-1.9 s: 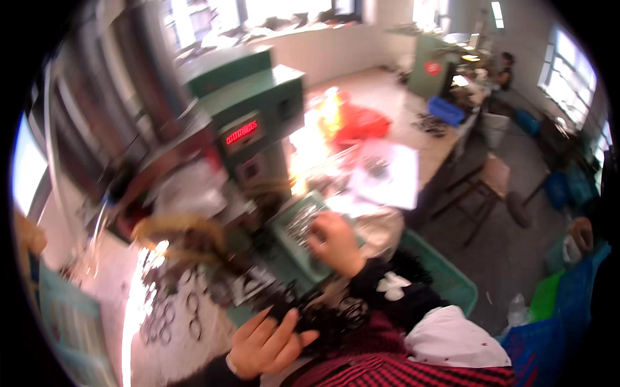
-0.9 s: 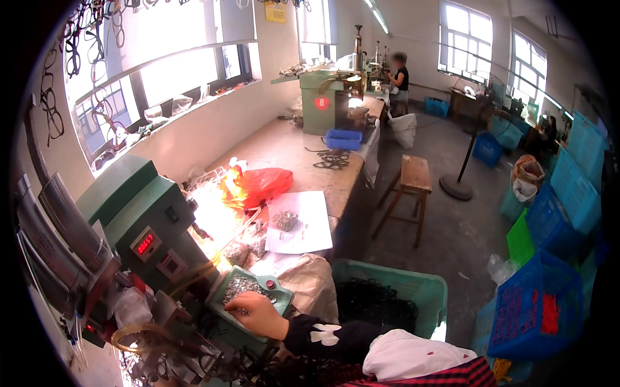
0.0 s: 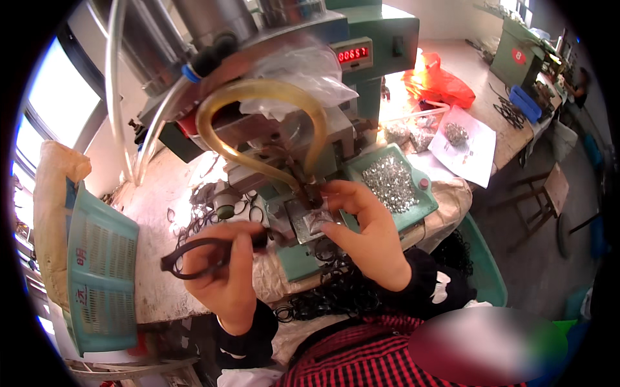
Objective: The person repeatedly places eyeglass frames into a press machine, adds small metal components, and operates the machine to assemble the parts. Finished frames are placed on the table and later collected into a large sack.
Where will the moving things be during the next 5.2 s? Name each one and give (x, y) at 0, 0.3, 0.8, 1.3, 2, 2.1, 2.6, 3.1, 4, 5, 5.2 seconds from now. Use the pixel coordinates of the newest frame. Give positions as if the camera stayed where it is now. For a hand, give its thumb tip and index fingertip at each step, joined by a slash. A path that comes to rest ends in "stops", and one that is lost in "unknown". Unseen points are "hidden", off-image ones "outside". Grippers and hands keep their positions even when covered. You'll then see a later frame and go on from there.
black eyeglass frame: (215, 252) (336, 259) (336, 262) (334, 262) (334, 262) (334, 262) (334, 262) hidden hidden hidden hidden
black eyeglass frame: hidden hidden hidden hidden (235, 231) (236, 245) (214, 234) (331, 261) hidden (325, 259) (325, 259)
left hand: (247, 235)/(238, 232) (342, 245)/(355, 266) (346, 250)/(360, 268) (245, 203)/(241, 200) (223, 221)/(223, 221) (222, 238)/(224, 235) (212, 246)/(214, 233) (330, 268)/(343, 264) (246, 215)/(238, 204) (203, 246)/(206, 234) (197, 247)/(196, 235)
right hand: (326, 226)/(326, 190) (389, 192)/(391, 185) (392, 184)/(392, 179) (368, 188)/(368, 180) (338, 199)/(339, 188) (328, 204)/(331, 188) (322, 220)/(328, 173) (390, 181)/(391, 177) (374, 181)/(378, 177) (322, 213)/(325, 181) (319, 221)/(321, 188)

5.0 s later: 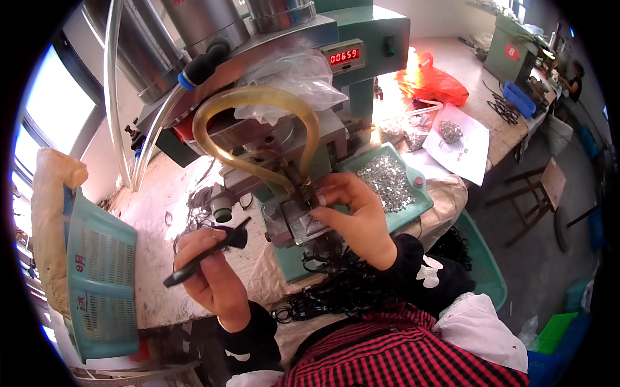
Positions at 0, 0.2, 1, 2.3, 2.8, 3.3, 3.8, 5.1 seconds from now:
black eyeglass frame: (208, 252) (200, 241) hidden hidden hidden hidden hidden (337, 261)
bunch of black eyeglass frames: (331, 296) (331, 296) (399, 271) (453, 268) hidden hidden hidden hidden
left hand: (203, 248)/(205, 237) (197, 249)/(196, 238) (223, 227)/(227, 221) (429, 304)/(433, 289) (356, 291)/(338, 268) (349, 293)/(343, 277) (324, 260)/(325, 244) (329, 245)/(340, 264)
right hand: (318, 213)/(320, 182) (316, 221)/(317, 189) (402, 233)/(400, 228) (459, 281)/(456, 284) (369, 254)/(369, 243) (336, 269)/(323, 275) (406, 275)/(409, 272) (383, 190)/(386, 187)

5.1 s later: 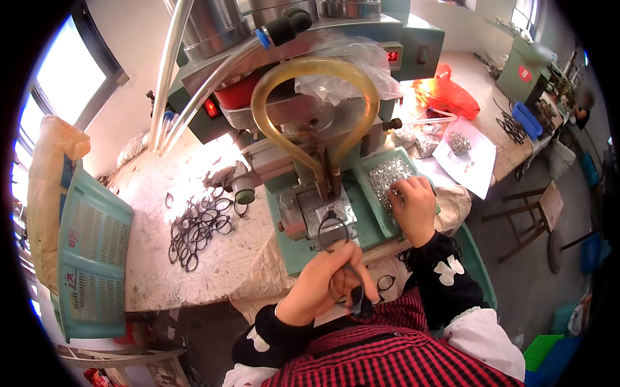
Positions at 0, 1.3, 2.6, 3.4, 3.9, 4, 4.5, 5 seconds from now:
black eyeglass frame: (340, 259) (353, 246) hidden hidden hidden hidden hidden hidden
black eyeglass frame: hidden hidden hidden hidden hidden (211, 234) (239, 265) (343, 252)
left hand: (341, 241)/(349, 260) (236, 194)/(231, 188) (344, 263)/(355, 255) (222, 181)/(209, 182) (217, 217)/(217, 219) (196, 220)/(205, 222) (210, 232)/(224, 219) (346, 236)/(359, 247)
right hand: (392, 193)/(396, 190) (392, 195)/(393, 190) (396, 194)/(397, 185) (390, 188)/(386, 182) (408, 226)/(408, 218) (377, 221)/(377, 212) (332, 206)/(336, 174) (395, 194)/(396, 186)

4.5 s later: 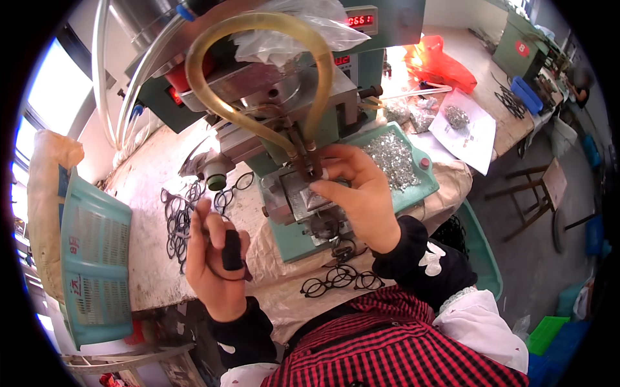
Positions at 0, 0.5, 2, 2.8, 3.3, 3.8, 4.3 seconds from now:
black eyeglass frame: (225, 255) (333, 236) (332, 240) hidden hidden hidden hidden
black eyeglass frame: hidden hidden (237, 225) (327, 235) (354, 230) (335, 234) (315, 237)
left hand: (192, 224)/(204, 209) (334, 219)/(349, 230) (225, 217)/(234, 217) (334, 220)/(342, 235) (357, 214)/(368, 231) (225, 200)/(218, 205) (177, 221)/(190, 222)
right hand: (317, 187)/(320, 153) (389, 171)/(389, 162) (327, 182)/(330, 165) (387, 174)/(391, 167) (425, 163)/(423, 156) (357, 150)/(357, 143) (387, 200)/(389, 191)

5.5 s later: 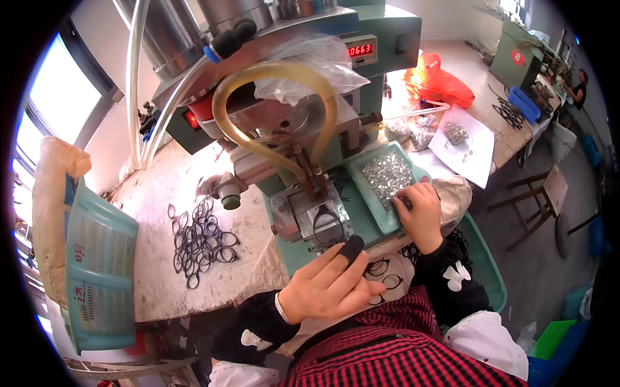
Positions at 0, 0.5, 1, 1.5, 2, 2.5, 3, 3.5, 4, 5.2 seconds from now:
black eyeglass frame: hidden hidden hidden (228, 236) (246, 249) (332, 239) (330, 243) (323, 247) (317, 252) hidden
left hand: (380, 282)/(355, 282) (358, 293)/(343, 280) (273, 212)/(268, 202) (208, 227)/(218, 227) (179, 233)/(217, 238) (379, 288)/(353, 280) (367, 285)/(336, 279) (215, 144)/(209, 137) (199, 234)/(203, 230) (329, 261)/(347, 254)
right hand: (397, 200)/(402, 196) (378, 182)/(379, 182) (387, 185)/(390, 179) (394, 197)/(395, 188) (326, 206)/(335, 183) (389, 189)/(390, 179) (386, 183)/(387, 178) (354, 181)/(353, 170) (385, 211)/(386, 204) (392, 182)/(397, 178)

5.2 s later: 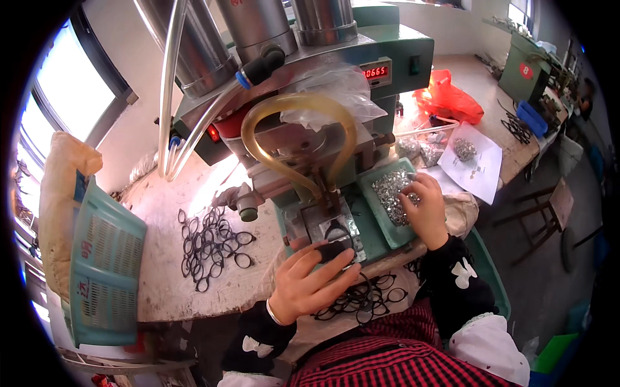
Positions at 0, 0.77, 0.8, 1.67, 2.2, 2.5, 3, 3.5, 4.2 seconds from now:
black eyeglass frame: hidden hidden hidden (232, 250) (347, 258) (350, 267) stops
left hand: (340, 271)/(359, 266) (209, 257)/(208, 254) (206, 252)/(205, 250) (227, 244)/(226, 241) (341, 274)/(351, 271) (346, 270)/(359, 266) (182, 273)/(170, 266) (236, 253)/(234, 239) (231, 249)/(231, 239)
right hand: (403, 198)/(408, 194) (397, 196)/(395, 190) (394, 196)/(393, 189) (348, 216)/(351, 197) (374, 206)/(371, 195) (401, 203)/(404, 198) (408, 199)/(408, 194) (427, 213)/(427, 208) (343, 216)/(349, 185)

